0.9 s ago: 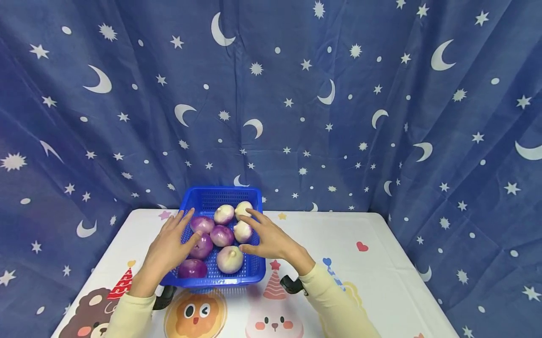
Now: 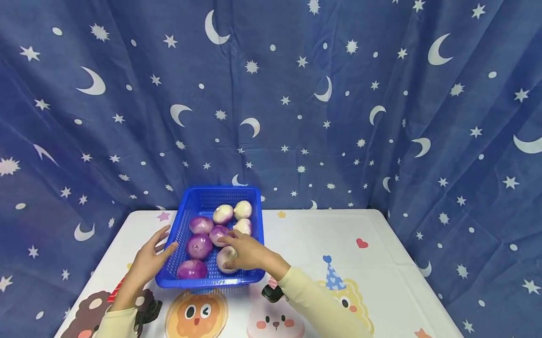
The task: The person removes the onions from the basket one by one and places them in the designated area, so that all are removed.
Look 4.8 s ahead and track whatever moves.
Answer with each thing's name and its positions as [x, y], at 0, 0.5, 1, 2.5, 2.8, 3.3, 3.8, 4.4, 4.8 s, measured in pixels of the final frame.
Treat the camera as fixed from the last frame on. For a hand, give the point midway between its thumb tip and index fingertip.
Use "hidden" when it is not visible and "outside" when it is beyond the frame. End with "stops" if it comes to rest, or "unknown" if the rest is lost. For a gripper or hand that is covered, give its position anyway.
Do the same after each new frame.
large white onion with a purple tinge: [227, 259] [227, 260] [227, 261] [239, 233] [250, 226] [269, 222] [281, 218] stops
right hand: [221, 252] [220, 258] [224, 260] [237, 235] [249, 228] [268, 223] [281, 218] stops

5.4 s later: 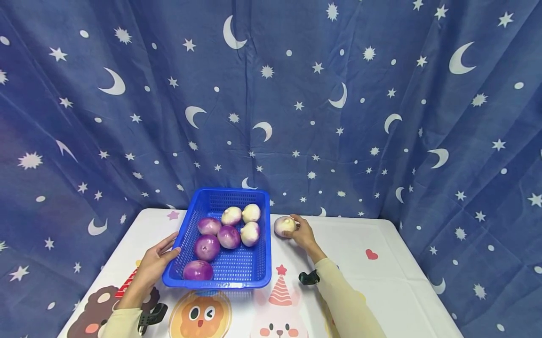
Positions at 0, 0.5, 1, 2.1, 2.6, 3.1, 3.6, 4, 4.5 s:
right hand: [287, 224] [292, 218] [287, 215] [260, 222] [236, 234] [214, 252] [206, 258] [203, 264] [195, 268]

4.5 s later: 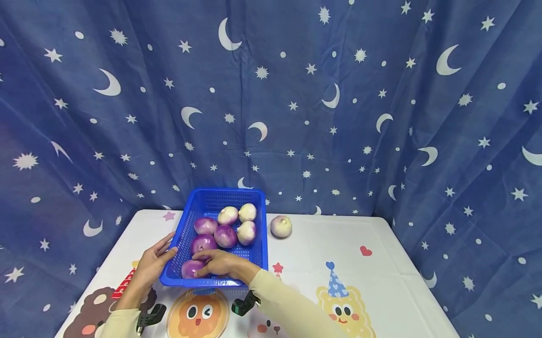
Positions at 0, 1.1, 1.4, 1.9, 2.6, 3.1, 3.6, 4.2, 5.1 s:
purple onion: [194, 269] [193, 267] [197, 264] [203, 256] [228, 243] [252, 236] [275, 228] [294, 226] [305, 228]
right hand: [192, 267] [194, 266] [197, 263] [203, 255] [230, 243] [256, 236] [277, 229] [295, 227] [305, 229]

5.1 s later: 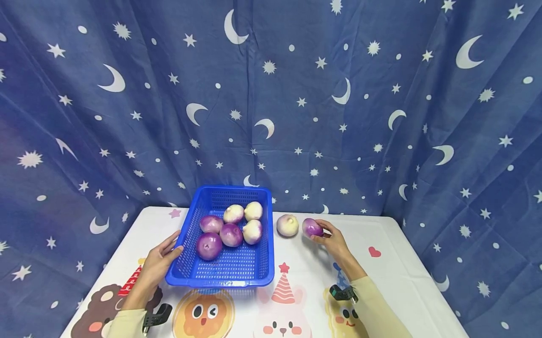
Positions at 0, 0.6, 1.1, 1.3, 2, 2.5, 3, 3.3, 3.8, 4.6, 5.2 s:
right hand: [312, 229] [312, 226] [314, 225] [316, 224] [323, 217] [320, 214] [303, 214] [288, 214] [266, 217] [236, 229] [228, 227]

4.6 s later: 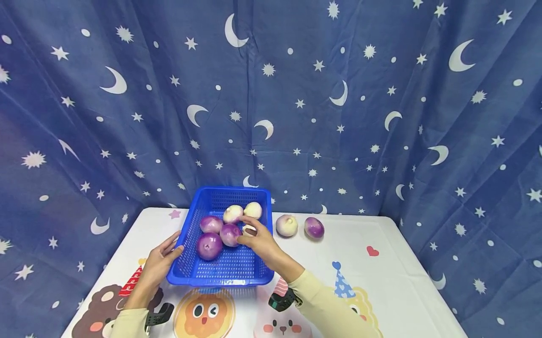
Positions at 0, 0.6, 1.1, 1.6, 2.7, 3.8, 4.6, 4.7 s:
purple and white onion: [230, 235] [230, 235] [230, 236] [230, 234] [227, 241] [228, 238] [258, 234] [262, 234]
right hand: [236, 229] [228, 226] [226, 225] [223, 229] [221, 237] [227, 233] [257, 229] [262, 228]

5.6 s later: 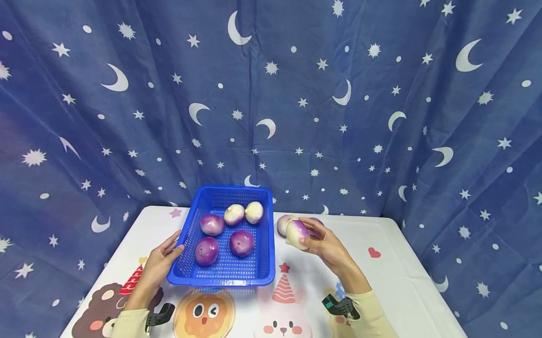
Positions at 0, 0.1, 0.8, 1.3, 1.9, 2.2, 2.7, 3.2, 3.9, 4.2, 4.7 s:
purple and white onion: [298, 235] [302, 235] [331, 234] [339, 230] [341, 230] [338, 228] [337, 229] [335, 231] [335, 231] [335, 231] hidden
right hand: [298, 230] [302, 230] [331, 230] [340, 227] [342, 226] [339, 224] [337, 226] [342, 223] [338, 219] [329, 220] [312, 219]

